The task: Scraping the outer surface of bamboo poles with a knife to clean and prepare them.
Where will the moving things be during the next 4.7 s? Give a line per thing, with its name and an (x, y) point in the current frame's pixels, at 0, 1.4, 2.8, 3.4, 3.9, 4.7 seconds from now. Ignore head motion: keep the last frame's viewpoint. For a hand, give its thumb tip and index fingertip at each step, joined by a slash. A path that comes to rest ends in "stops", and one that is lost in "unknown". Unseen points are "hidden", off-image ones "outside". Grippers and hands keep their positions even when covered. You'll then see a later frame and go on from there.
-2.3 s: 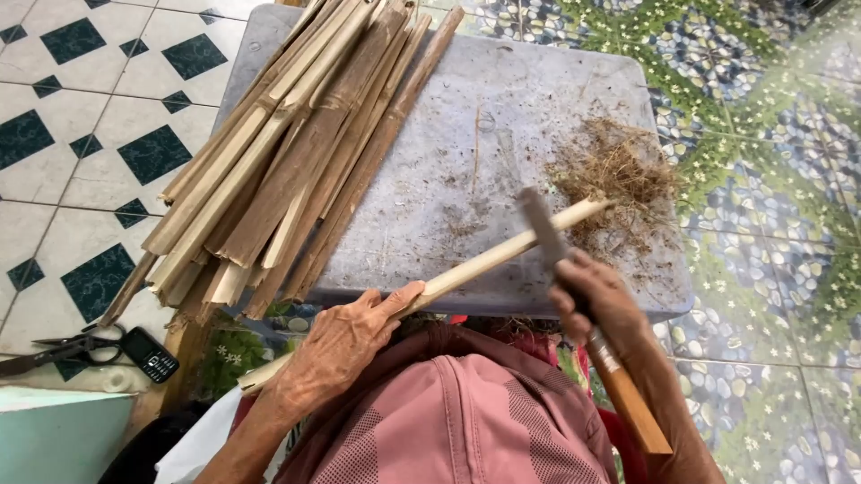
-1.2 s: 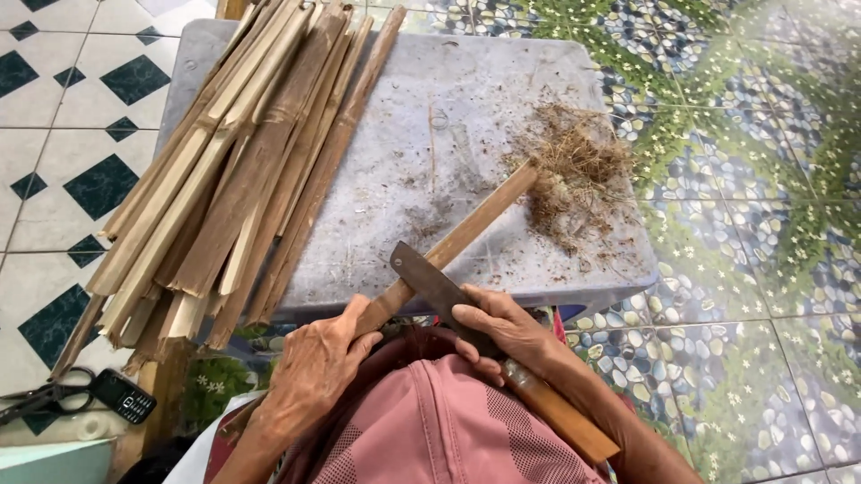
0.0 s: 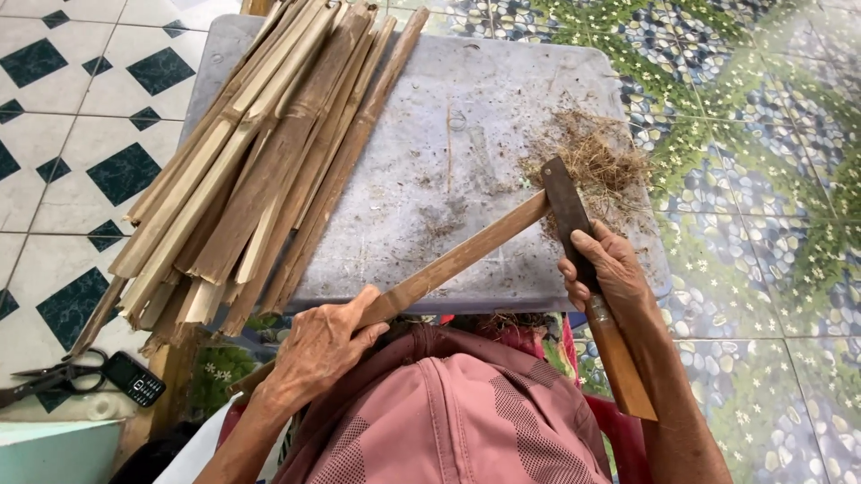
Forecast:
knife with wooden handle: (592, 289) (688, 189) (711, 186) (693, 190) (690, 185) (661, 219)
split bamboo strip: (397, 298) (455, 279) (467, 268) (463, 255) (454, 263) (463, 274)
left hand: (382, 326)/(374, 302) (384, 334)/(369, 317) (387, 325)/(376, 304) (380, 324)/(368, 301) (376, 327)/(363, 302) (386, 338)/(364, 331)
right hand: (576, 237)/(567, 227) (651, 158)/(655, 159) (693, 147)/(678, 167) (677, 148)/(658, 149) (663, 158)/(658, 168) (673, 168)/(654, 183)

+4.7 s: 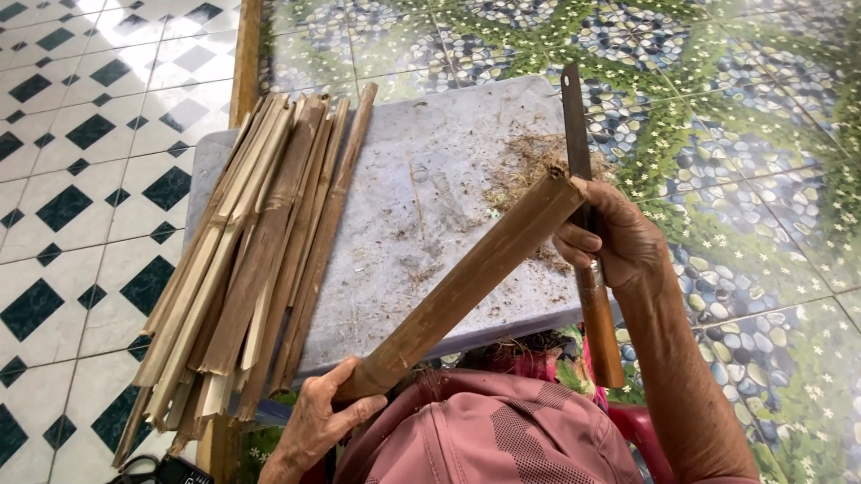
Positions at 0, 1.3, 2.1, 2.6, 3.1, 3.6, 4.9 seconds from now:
knife with wooden handle: (584, 235) (479, 401) (504, 371) (490, 386) (494, 391) (524, 350) (517, 344)
split bamboo strip: (430, 323) (406, 308) (405, 318) (404, 319) (396, 320) (385, 321) (398, 328)
left hand: (383, 397)/(363, 394) (384, 370)/(372, 349) (371, 367)/(367, 360) (369, 363)/(367, 361) (353, 362)/(360, 355) (339, 362)/(350, 359) (369, 383)/(355, 340)
right hand: (579, 188)/(568, 204) (428, 355)/(417, 358) (456, 321)/(447, 320) (436, 340)/(430, 352) (430, 346)/(421, 346) (477, 297)/(469, 296) (480, 304)/(464, 265)

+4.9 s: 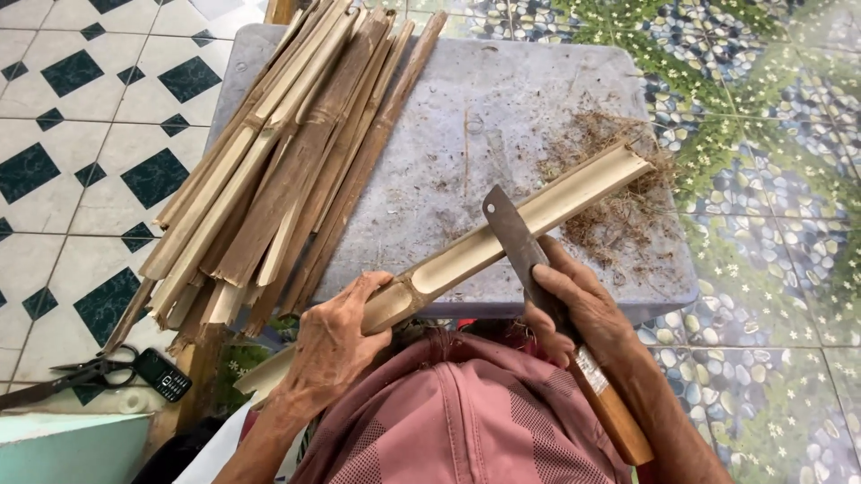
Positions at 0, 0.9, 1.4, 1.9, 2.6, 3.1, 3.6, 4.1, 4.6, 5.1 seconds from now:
knife with wooden handle: (562, 323) (602, 316) (619, 303) (574, 323) (523, 349) (532, 340) (559, 318) (510, 347) (588, 303) (610, 291)
split bamboo strip: (430, 278) (418, 282) (413, 290) (420, 286) (432, 270) (423, 264) (422, 274) (411, 290) (410, 293) (406, 295)
left hand: (388, 326)/(386, 279) (367, 335)/(370, 281) (367, 336)/(376, 297) (384, 332)/(391, 298) (395, 303)/(400, 252) (376, 299)/(391, 271) (385, 304)/(400, 285) (382, 312)/(400, 292) (369, 321)/(397, 286) (371, 319)/(401, 281)
right hand: (536, 273)/(520, 228) (574, 250)/(555, 258) (615, 230)/(600, 235) (554, 258)/(550, 285) (479, 283)/(467, 244) (492, 287)/(480, 251) (527, 260)/(510, 239) (464, 293)/(448, 286) (558, 235)/(542, 228) (584, 222)/(568, 217)

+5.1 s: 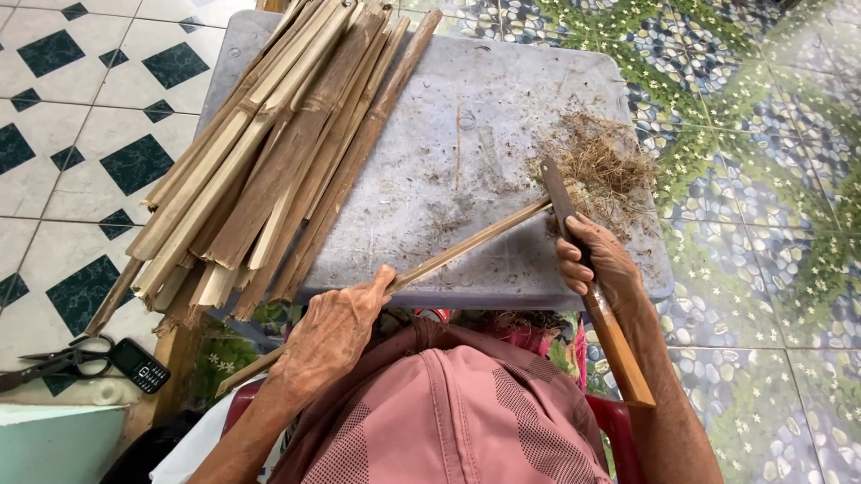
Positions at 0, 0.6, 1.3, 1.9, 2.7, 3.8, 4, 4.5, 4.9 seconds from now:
knife with wooden handle: (592, 285) (518, 329) (560, 300) (641, 280) (513, 349) (615, 265) (521, 343) (521, 328) (517, 331)
split bamboo strip: (397, 284) (401, 283) (396, 280) (400, 281) (423, 273) (454, 245) (450, 226) (450, 222) (445, 228)
left hand: (363, 306)/(393, 270) (387, 301)/(389, 296) (385, 300)/(378, 300) (380, 305)/(381, 294) (398, 303)/(398, 328) (382, 326)/(361, 267) (390, 323)/(376, 306) (390, 323)/(382, 277) (400, 322)/(395, 292)
right hand: (569, 219)/(554, 214) (476, 273)/(462, 261) (533, 241)/(514, 228) (634, 209)/(615, 208) (469, 291)/(453, 277) (614, 192)/(600, 179) (474, 287)/(461, 265) (479, 276)/(462, 264) (472, 273)/(464, 254)

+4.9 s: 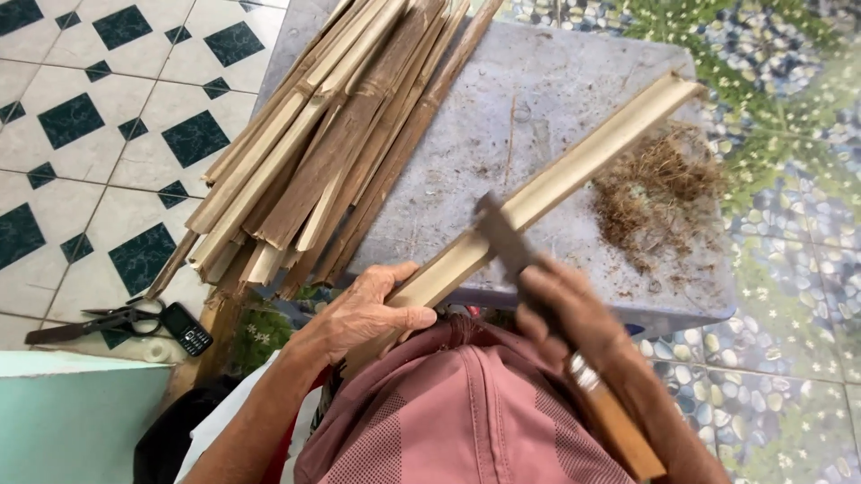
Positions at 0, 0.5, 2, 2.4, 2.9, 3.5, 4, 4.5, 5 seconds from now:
knife with wooden handle: (565, 339) (571, 344) (617, 316) (657, 308) (730, 301) (569, 346) (603, 332) (674, 306) (746, 301)
split bamboo strip: (500, 225) (505, 226) (504, 237) (499, 247) (480, 259) (490, 235) (499, 242) (488, 258) (484, 266)
left hand: (446, 317)/(441, 286) (447, 319)/(438, 282) (429, 322)/(411, 274) (411, 322)/(403, 265) (385, 328)/(379, 274) (411, 318)/(423, 264) (403, 323)/(426, 271) (392, 327)/(416, 278) (384, 335)/(411, 285)
right hand: (523, 274)/(514, 253) (526, 282)/(512, 265) (590, 246)/(567, 234) (642, 238)/(619, 241) (720, 225)/(706, 229) (534, 287)/(519, 289) (578, 269)/(547, 259) (658, 236)/(636, 225) (766, 220)/(736, 216)

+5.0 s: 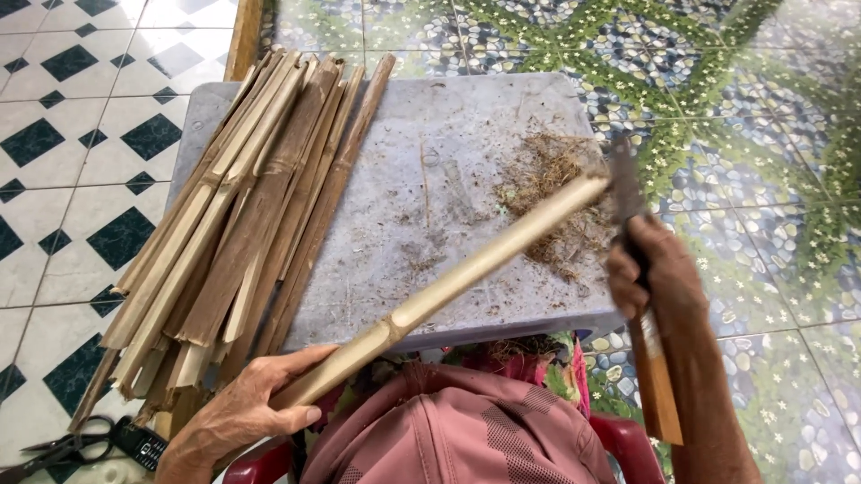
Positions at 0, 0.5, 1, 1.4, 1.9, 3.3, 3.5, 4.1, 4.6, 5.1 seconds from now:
knife with wooden handle: (643, 293) (530, 326) (520, 337) (486, 379) (494, 371) (518, 306) (502, 303) (470, 294) (474, 289) (485, 278)
split bamboo strip: (410, 315) (414, 230) (444, 281) (426, 279) (422, 278) (400, 285) (395, 278) (406, 269) (414, 273) (416, 287)
left hand: (318, 412)/(346, 350) (357, 335)/(410, 336) (384, 361)/(399, 413) (371, 364)/(402, 319) (371, 367)/(395, 315) (363, 346)/(383, 310) (357, 343)/(376, 309) (369, 338)/(390, 305) (375, 359)/(403, 308) (389, 377)/(377, 335)
right hand: (638, 219)/(616, 219) (503, 268)/(483, 245) (495, 279)/(478, 243) (439, 334)/(429, 299) (442, 322)/(431, 310) (530, 237)/(509, 243) (517, 256)/(483, 259) (475, 296)/(450, 285) (469, 284)/(465, 272) (481, 270)/(479, 270)

